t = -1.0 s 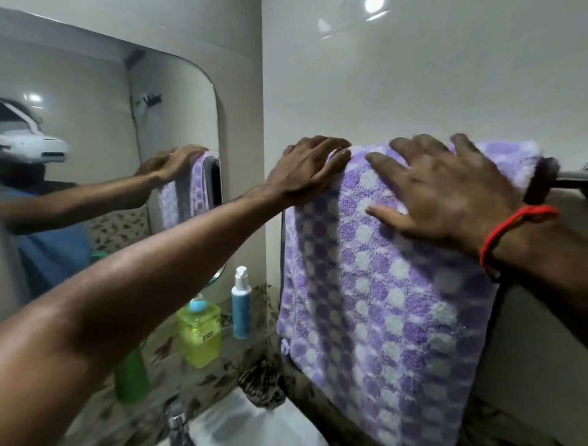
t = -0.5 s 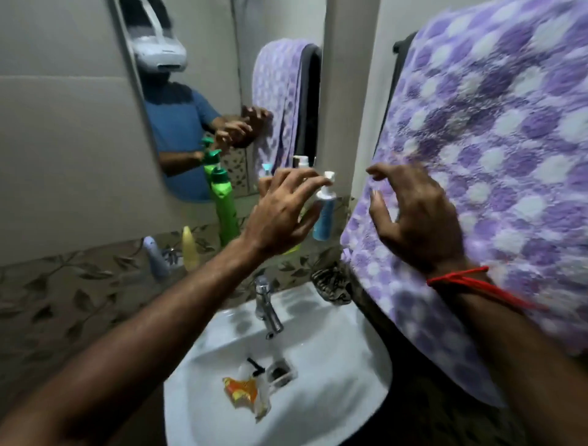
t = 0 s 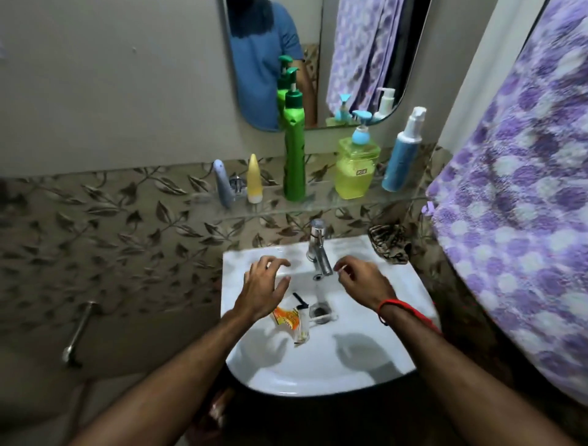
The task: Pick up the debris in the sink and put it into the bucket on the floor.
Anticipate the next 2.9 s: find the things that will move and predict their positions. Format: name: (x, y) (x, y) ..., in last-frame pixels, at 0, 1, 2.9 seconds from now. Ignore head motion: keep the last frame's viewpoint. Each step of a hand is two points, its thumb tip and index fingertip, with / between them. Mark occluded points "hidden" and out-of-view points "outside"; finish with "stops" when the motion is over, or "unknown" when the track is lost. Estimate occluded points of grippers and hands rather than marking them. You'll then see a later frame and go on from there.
orange and white wrapper: (291, 322) (281, 310) (186, 388)
clear plastic packaging piece: (322, 315) (315, 306) (199, 378)
left hand: (287, 278)/(288, 266) (285, 309)/(283, 303) (194, 403)/(181, 400)
right hand: (343, 274)/(336, 271) (325, 322)/(318, 321) (211, 381)/(206, 385)

